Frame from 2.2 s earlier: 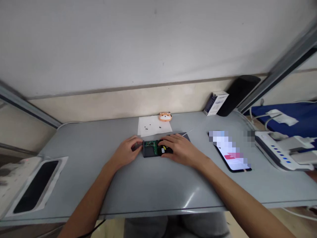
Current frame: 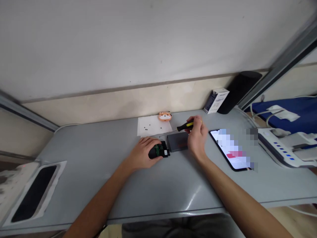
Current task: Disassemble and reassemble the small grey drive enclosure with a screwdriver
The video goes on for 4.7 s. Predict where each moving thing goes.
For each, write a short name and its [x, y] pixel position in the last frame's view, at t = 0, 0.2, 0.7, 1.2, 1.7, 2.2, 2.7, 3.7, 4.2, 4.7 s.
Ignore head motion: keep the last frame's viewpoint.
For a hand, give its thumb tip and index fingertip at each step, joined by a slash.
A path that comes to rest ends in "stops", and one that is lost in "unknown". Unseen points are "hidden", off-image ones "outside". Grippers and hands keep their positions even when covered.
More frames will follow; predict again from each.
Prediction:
black and yellow screwdriver: [183, 127] [182, 127] [179, 130] [178, 133] [181, 134] [178, 134] [176, 135] [168, 132] [172, 134] [174, 133]
left hand: [159, 156]/[161, 146] [159, 155]/[160, 145] [157, 144]/[157, 145] [157, 145]/[159, 147] [160, 154]/[162, 139] [160, 156]/[163, 143] [161, 156]/[163, 146] [160, 155]/[161, 150] stops
right hand: [197, 114]/[187, 123] [194, 115]/[186, 124] [192, 115]/[183, 126] [188, 117]/[181, 128] [189, 119]/[184, 130] [177, 125]/[176, 133] [175, 126]/[175, 134] [163, 125]/[162, 133] [165, 125]/[172, 127] [170, 122]/[174, 129]

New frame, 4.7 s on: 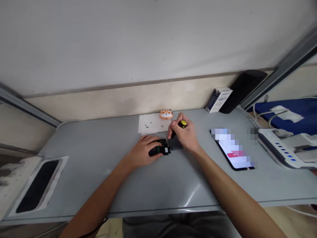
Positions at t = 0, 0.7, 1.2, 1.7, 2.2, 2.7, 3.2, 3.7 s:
right hand: [172, 119]/[176, 126] [180, 111]/[171, 120] [180, 112]/[171, 119] [180, 110]/[173, 118] [180, 111]/[173, 119] [179, 112]/[174, 120] [180, 112]/[175, 124] [181, 112]/[172, 123]

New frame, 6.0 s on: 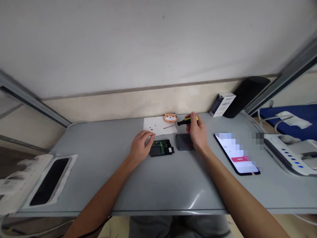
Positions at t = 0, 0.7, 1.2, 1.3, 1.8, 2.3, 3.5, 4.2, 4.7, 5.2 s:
black and yellow screwdriver: [183, 122] [174, 128] [172, 130] [172, 130] [171, 133] [170, 133] [160, 127] [164, 129] [159, 131] [159, 129]
left hand: [153, 137]/[155, 137] [155, 138]/[155, 139] [153, 138]/[153, 138] [149, 136]/[151, 137] [152, 141]/[153, 145] [152, 141]/[154, 146] [152, 141]/[154, 145] [149, 141]/[148, 147] [152, 148]/[147, 156] [151, 138]/[151, 142]
right hand: [193, 111]/[186, 121] [185, 114]/[177, 124] [179, 118]/[174, 127] [177, 119]/[174, 127] [174, 121]/[171, 129] [171, 122]/[170, 130] [166, 117]/[158, 119] [165, 118]/[165, 127] [157, 122]/[152, 125] [162, 118]/[161, 122]

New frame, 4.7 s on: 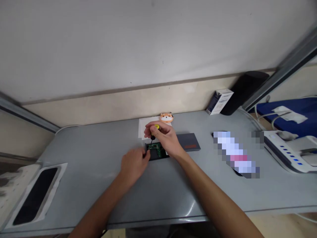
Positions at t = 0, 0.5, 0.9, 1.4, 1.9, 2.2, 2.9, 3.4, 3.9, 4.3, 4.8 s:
black and yellow screwdriver: [154, 135] [153, 133] [159, 131] [158, 132] [159, 131] [161, 131] [178, 120] [193, 143] [177, 151] [173, 142] [168, 127]
enclosure base with green circuit board: [157, 151] [157, 151] [158, 152] [158, 152] [158, 151] [157, 151] [158, 152] [159, 150] [154, 151] [162, 157] [165, 157]
grey enclosure cover: [188, 142] [188, 142] [188, 142] [188, 142] [188, 142] [188, 142] [188, 142] [182, 143] [165, 151] [162, 153] [164, 151]
left hand: [148, 151]/[144, 160] [146, 141]/[146, 145] [148, 143]/[149, 148] [148, 143]/[150, 147] [149, 143]/[150, 148] [148, 144]/[149, 148] [149, 147]/[151, 147] [150, 161]/[150, 137] [153, 163]/[152, 137] [154, 164]/[157, 143] [156, 161]/[158, 149]
right hand: [150, 126]/[146, 128] [156, 121]/[155, 125] [163, 117]/[155, 121] [163, 119]/[156, 126] [163, 118]/[156, 123] [162, 119]/[159, 124] [170, 118]/[168, 119] [185, 149]/[181, 139] [168, 160]/[164, 147] [164, 143]/[163, 141] [177, 119]/[170, 125]

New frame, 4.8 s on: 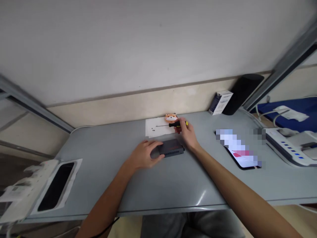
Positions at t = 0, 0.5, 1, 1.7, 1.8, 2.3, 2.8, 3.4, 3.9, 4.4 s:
black and yellow screwdriver: [174, 124] [171, 127] [180, 128] [178, 131] [178, 131] [177, 133] [175, 124] [170, 130] [182, 125] [194, 124]
enclosure base with green circuit board: [171, 153] [168, 149] [168, 146] [168, 145] [168, 144] [168, 145] [168, 144] [168, 146] [169, 145] [173, 144]
grey enclosure cover: [170, 146] [167, 141] [167, 139] [167, 138] [168, 138] [167, 138] [167, 138] [167, 139] [168, 139] [173, 138]
left hand: [163, 156]/[164, 146] [158, 145]/[159, 150] [160, 147]/[158, 142] [159, 146]/[158, 143] [160, 146]/[158, 144] [159, 145]/[158, 145] [159, 145]/[158, 148] [160, 146]/[159, 150] [161, 143]/[160, 147] [170, 142]/[173, 141]
right hand: [181, 117]/[175, 124] [174, 122]/[171, 125] [185, 116]/[180, 125] [182, 117]/[179, 128] [182, 117]/[179, 128] [181, 118]/[178, 128] [180, 119]/[176, 124] [174, 123]/[171, 128] [190, 114]/[184, 122] [202, 113]/[200, 119]

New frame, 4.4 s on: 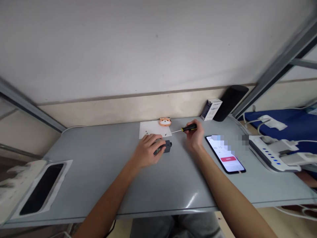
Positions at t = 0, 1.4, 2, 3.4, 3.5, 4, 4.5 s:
black and yellow screwdriver: [187, 129] [187, 133] [187, 133] [177, 132] [177, 132] [163, 132] [168, 130]
left hand: [163, 146]/[165, 145] [163, 145]/[167, 144] [165, 145]/[167, 143] [163, 146]/[168, 145] [162, 147]/[168, 145] [142, 135]/[146, 134] [153, 149]/[155, 143]
right hand: [194, 119]/[192, 125] [193, 121]/[192, 127] [193, 121]/[192, 127] [186, 119]/[180, 128] [188, 118]/[181, 128] [166, 128]/[163, 131] [175, 122]/[169, 129]

